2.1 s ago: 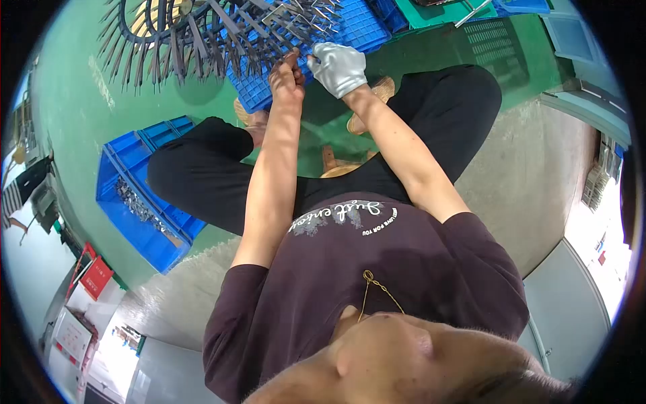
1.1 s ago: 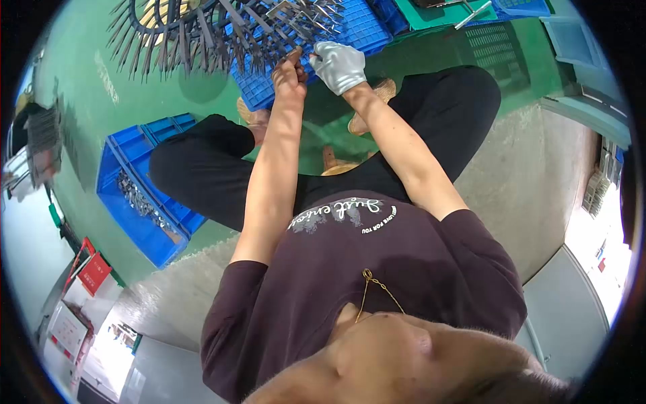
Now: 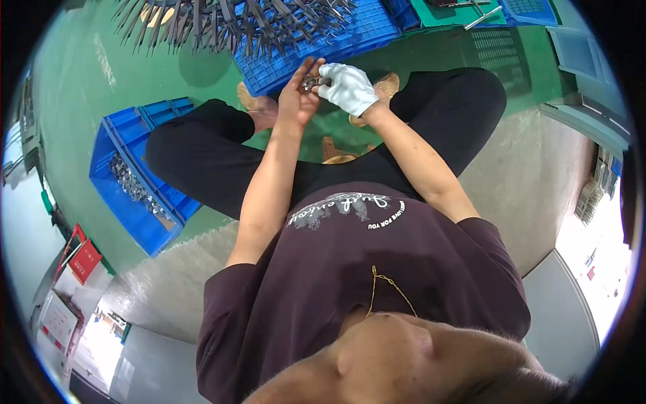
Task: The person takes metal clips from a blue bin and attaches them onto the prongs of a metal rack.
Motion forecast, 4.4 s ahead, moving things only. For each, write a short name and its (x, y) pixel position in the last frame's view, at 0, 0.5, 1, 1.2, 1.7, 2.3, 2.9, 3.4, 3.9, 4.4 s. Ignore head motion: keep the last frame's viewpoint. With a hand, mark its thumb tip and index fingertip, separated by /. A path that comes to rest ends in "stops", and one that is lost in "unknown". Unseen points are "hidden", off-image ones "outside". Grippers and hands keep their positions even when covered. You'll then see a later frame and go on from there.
handful of metal clips: (308, 85) (304, 88) (312, 88) (309, 87) (308, 76) (307, 63) (305, 59) (305, 58) (305, 58) hidden
small metal clip: hidden (320, 75) (326, 71) (323, 72) (323, 74) (323, 52) (321, 49) stops
left hand: (300, 70)/(311, 61) (301, 68)/(315, 71) (316, 72)/(319, 68) (317, 77)/(320, 71) (313, 78)/(314, 76) (305, 41)/(304, 47) stops
right hand: (318, 89)/(321, 79) (326, 78)/(326, 69) (332, 77)/(331, 68) (325, 72)/(326, 71) (325, 75)/(330, 72) (324, 53)/(331, 53) stops

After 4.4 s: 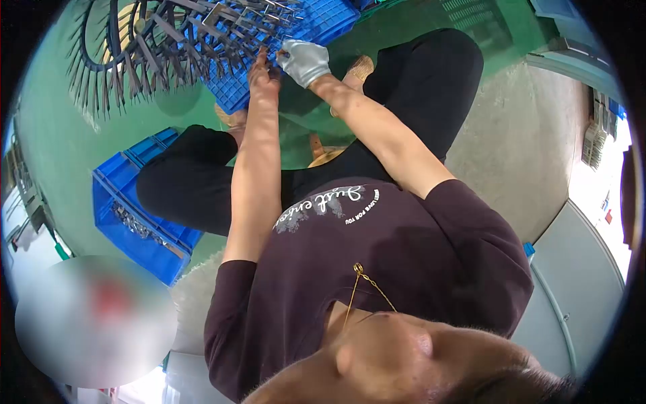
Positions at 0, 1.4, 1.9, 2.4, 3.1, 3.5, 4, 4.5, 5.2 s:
left hand: (262, 48)/(263, 49) (256, 76)/(264, 77) (256, 58)/(256, 57) (258, 57)/(255, 56) (257, 56)/(255, 56) (258, 56)/(256, 55) (257, 56)/(256, 56) (231, 89)/(260, 76) (254, 85)/(261, 78)
right hand: (278, 54)/(285, 51) (268, 84)/(276, 78) (266, 74)/(274, 70) (267, 72)/(275, 69) (266, 72)/(275, 69) (265, 70)/(275, 69) (265, 69)/(274, 67) (273, 92)/(278, 86) (269, 84)/(265, 89)

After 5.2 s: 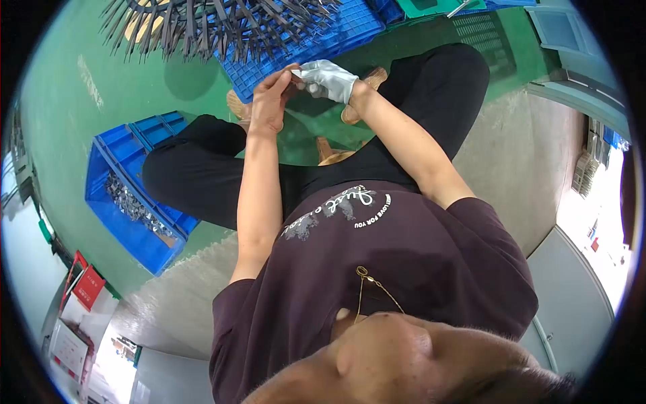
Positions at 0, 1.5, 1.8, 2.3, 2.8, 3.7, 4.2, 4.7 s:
small metal clip: (296, 75) (295, 55) (296, 55) (293, 53) hidden hidden hidden hidden
left hand: (285, 73)/(292, 68) (281, 44)/(279, 43) (281, 44)/(280, 43) (281, 43)/(282, 45) (243, 96)/(241, 89) (160, 186)/(156, 182) (141, 211)/(141, 207) (144, 217)/(145, 214)
right hand: (299, 75)/(293, 80) (297, 63)/(306, 57) (298, 63)/(307, 57) (296, 61)/(304, 53) (298, 61)/(307, 60) (294, 93)/(301, 91) stops

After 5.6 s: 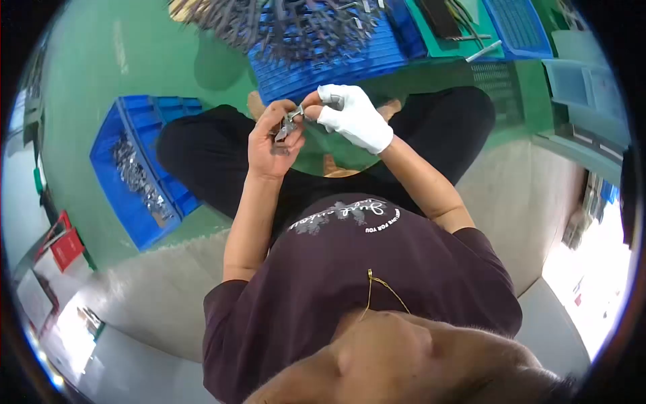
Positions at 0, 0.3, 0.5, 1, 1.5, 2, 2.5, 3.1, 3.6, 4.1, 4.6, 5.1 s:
handful of metal clips: (283, 131) (311, 132) (325, 125) (337, 76) (328, 84) hidden hidden hidden hidden (329, 96) (330, 103) (320, 104)
small metal clip: (296, 113) (328, 120) (348, 111) (362, 62) (362, 61) (351, 55) (348, 53) (350, 51) (350, 50) hidden hidden hidden
left hand: (274, 110)/(289, 104) (312, 103)/(327, 107) (321, 101)/(332, 103) (340, 54)/(337, 54) (333, 55)/(330, 60) (340, 39)/(337, 47) (342, 38)/(330, 45) (339, 41)/(324, 48) (336, 41)/(332, 49) (313, 62)/(338, 68) (329, 73)/(345, 80) (325, 79)/(339, 78)
right hand: (308, 113)/(305, 111) (338, 120)/(338, 120) (359, 109)/(357, 114) (366, 67)/(370, 63) (363, 69)/(365, 65) (357, 61)/(357, 58) (355, 61)/(355, 56) (357, 59)/(359, 55) (355, 59)/(357, 54) (346, 90)/(349, 89) (350, 90)/(349, 82) (351, 96)/(344, 86)

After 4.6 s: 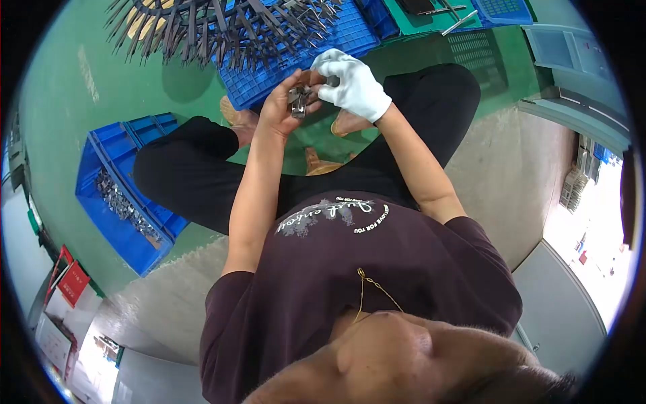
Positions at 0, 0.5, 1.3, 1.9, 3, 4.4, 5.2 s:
handful of metal clips: (299, 101) (290, 104) (285, 74) hidden (279, 94) (265, 102) hidden
left hand: (293, 69)/(312, 74) (290, 77)/(305, 73) (287, 44)/(286, 46) (287, 44)/(281, 45) (261, 61)/(282, 64) (271, 68)/(272, 72) (272, 52)/(258, 58)
right hand: (317, 86)/(316, 77) (320, 92)/(311, 82) (308, 68)/(310, 55) (304, 62)/(305, 56) (296, 65)/(300, 61) (289, 81)/(297, 78) (282, 67)/(293, 65)

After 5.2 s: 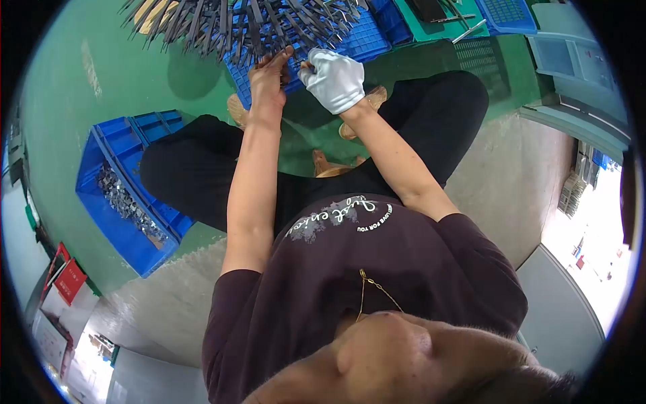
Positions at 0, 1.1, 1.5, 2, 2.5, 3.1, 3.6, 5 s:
handful of metal clips: hidden hidden (281, 84) (292, 116) (315, 121) (337, 129) (344, 108) (321, 58)
small metal clip: hidden hidden hidden hidden hidden (356, 112) (374, 85) (340, 35)
left hand: (292, 51)/(277, 56) (293, 51)/(278, 54) (284, 52)/(277, 60) (268, 87)/(298, 79) (294, 81)/(329, 83) (345, 105)/(348, 106) (350, 78)/(360, 82) (320, 26)/(317, 30)
right hand: (303, 67)/(314, 66) (302, 65)/(312, 63) (301, 64)/(312, 64) (318, 99)/(322, 94) (335, 116)/(321, 103) (357, 119)/(364, 107) (384, 83)/(385, 81) (349, 40)/(359, 45)

